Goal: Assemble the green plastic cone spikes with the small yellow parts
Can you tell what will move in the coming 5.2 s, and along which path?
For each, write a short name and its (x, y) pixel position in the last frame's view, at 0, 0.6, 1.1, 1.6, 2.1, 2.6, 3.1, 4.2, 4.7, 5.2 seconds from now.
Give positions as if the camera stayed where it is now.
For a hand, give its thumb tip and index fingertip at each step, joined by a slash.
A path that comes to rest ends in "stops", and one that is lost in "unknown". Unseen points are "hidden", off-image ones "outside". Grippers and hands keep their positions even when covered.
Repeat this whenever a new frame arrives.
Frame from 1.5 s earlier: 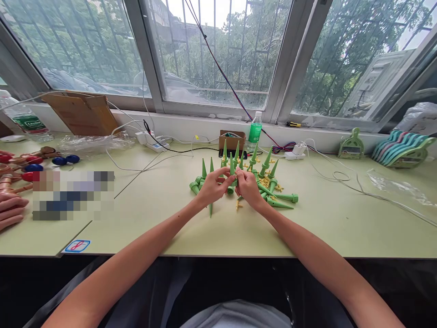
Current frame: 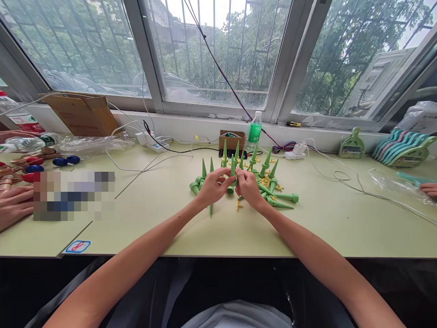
left hand: (237, 178)/(238, 175) (237, 178)/(236, 178) (237, 178)/(235, 177) (237, 178)/(234, 179) stops

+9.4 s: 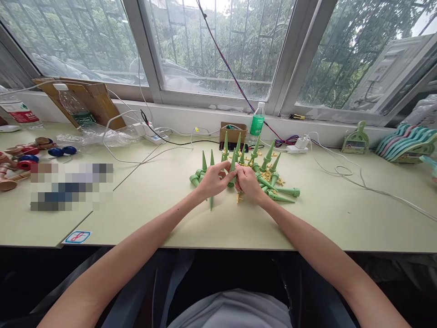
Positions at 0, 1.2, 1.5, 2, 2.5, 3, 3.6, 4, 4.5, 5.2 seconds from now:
green plastic cone spike: (233, 168) (234, 167) (235, 169) (235, 166) (236, 169) (237, 168) (237, 166) (236, 171) (236, 174) (236, 176)
left hand: (239, 173)/(230, 176) (239, 172)/(235, 174) (237, 172)/(238, 172) (238, 172)/(235, 174) (238, 173)/(236, 175) (237, 174)/(239, 172) (234, 166)/(234, 163) (235, 164)/(231, 172) (237, 167)/(231, 171) (240, 173)/(234, 173)
right hand: (235, 164)/(237, 179) (237, 162)/(240, 180) (238, 162)/(243, 180) (239, 160)/(244, 179) (238, 162)/(242, 177) (238, 163)/(242, 178) (244, 156)/(243, 174) (242, 159)/(239, 176) (240, 160)/(239, 175) (237, 160)/(243, 179)

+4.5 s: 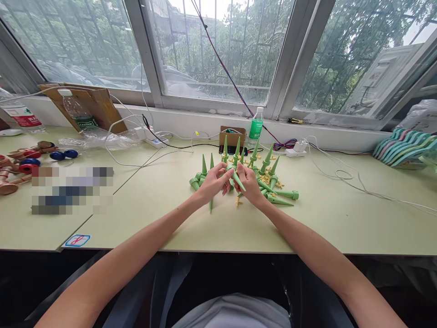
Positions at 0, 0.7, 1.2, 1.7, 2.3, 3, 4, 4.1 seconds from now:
green plastic cone spike: (236, 178) (236, 180) (233, 179) (233, 178) (235, 169) (230, 174) (231, 169) (232, 169)
left hand: (236, 171)/(231, 174) (239, 176)/(233, 176) (238, 175)/(232, 174) (237, 172)/(230, 172) (225, 160)/(225, 175) (226, 160)/(219, 188) (228, 162)/(236, 181) (228, 163)/(236, 181)

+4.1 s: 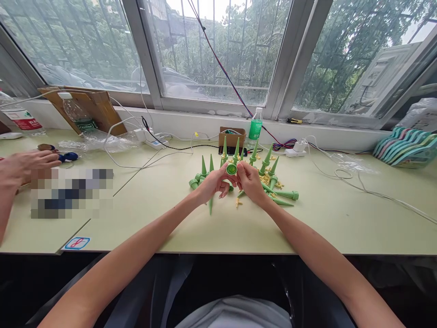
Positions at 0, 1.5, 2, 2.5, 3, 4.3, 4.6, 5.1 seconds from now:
green plastic cone spike: (231, 169) (234, 167) (234, 170) (234, 166) (233, 173) (235, 179) stops
left hand: (228, 164)/(236, 182) (237, 176)/(237, 169) (235, 176)/(239, 168) (233, 168)/(230, 164) (232, 167)/(229, 172) (234, 172)/(231, 173) stops

